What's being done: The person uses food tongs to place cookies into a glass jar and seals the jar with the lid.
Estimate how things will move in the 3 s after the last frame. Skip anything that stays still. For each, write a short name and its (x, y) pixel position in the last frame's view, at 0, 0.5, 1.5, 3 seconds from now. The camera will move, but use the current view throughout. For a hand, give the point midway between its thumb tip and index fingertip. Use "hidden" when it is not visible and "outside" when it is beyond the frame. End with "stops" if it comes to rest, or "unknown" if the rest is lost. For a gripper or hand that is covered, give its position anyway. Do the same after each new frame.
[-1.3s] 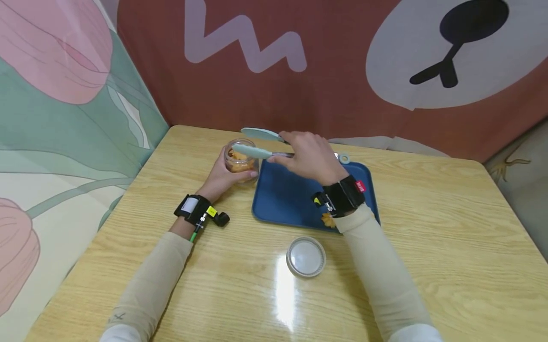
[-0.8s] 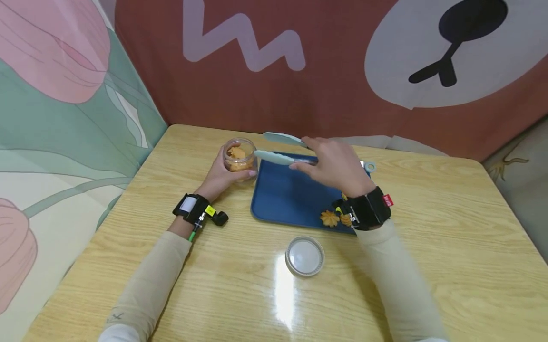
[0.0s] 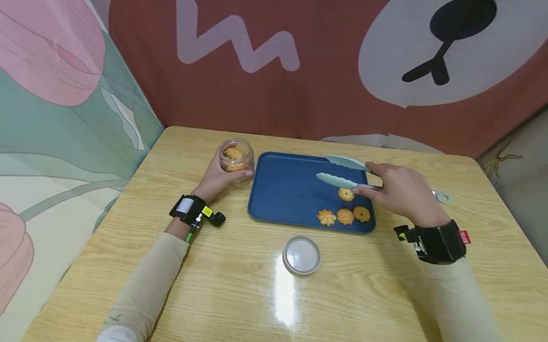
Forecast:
mint green food tongs: (372, 180) (388, 200) (393, 194) (356, 164)
pale ring butter cookie: (346, 194) (346, 194) (342, 190) (304, 161)
right hand: (363, 178) (378, 200) (381, 196) (344, 167)

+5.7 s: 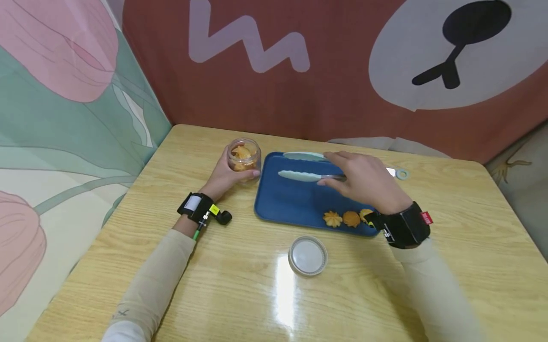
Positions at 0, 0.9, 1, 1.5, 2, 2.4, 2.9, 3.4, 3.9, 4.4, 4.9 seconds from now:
mint green food tongs: (332, 169) (417, 222) (420, 224) (425, 221) (425, 220) (420, 213) (399, 198) (371, 181) (346, 165) (314, 150) (285, 147)
golden ring butter cookie: (366, 215) (366, 215) (366, 215) (366, 215) (368, 215) (361, 208) (341, 194) (317, 177) (292, 163) (264, 152) (242, 148)
right hand: (323, 170) (401, 220) (405, 222) (410, 223) (410, 222) (406, 215) (385, 200) (359, 183) (333, 168) (302, 155) (276, 150)

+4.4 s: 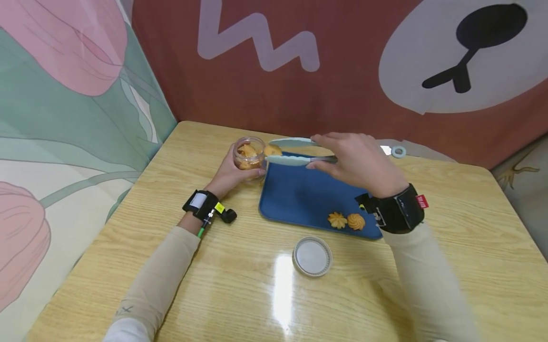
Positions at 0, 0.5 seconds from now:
mint green food tongs: (324, 151) (294, 147)
golden ring butter cookie: (272, 151) (250, 147)
right hand: (311, 155) (285, 149)

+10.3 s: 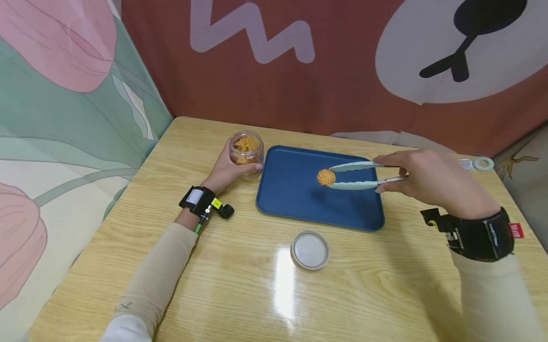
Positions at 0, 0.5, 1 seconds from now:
mint green food tongs: (394, 172) (357, 139) (319, 126)
swirled round butter cookie: (326, 177) (290, 150) (261, 137)
right hand: (380, 179) (340, 146) (308, 131)

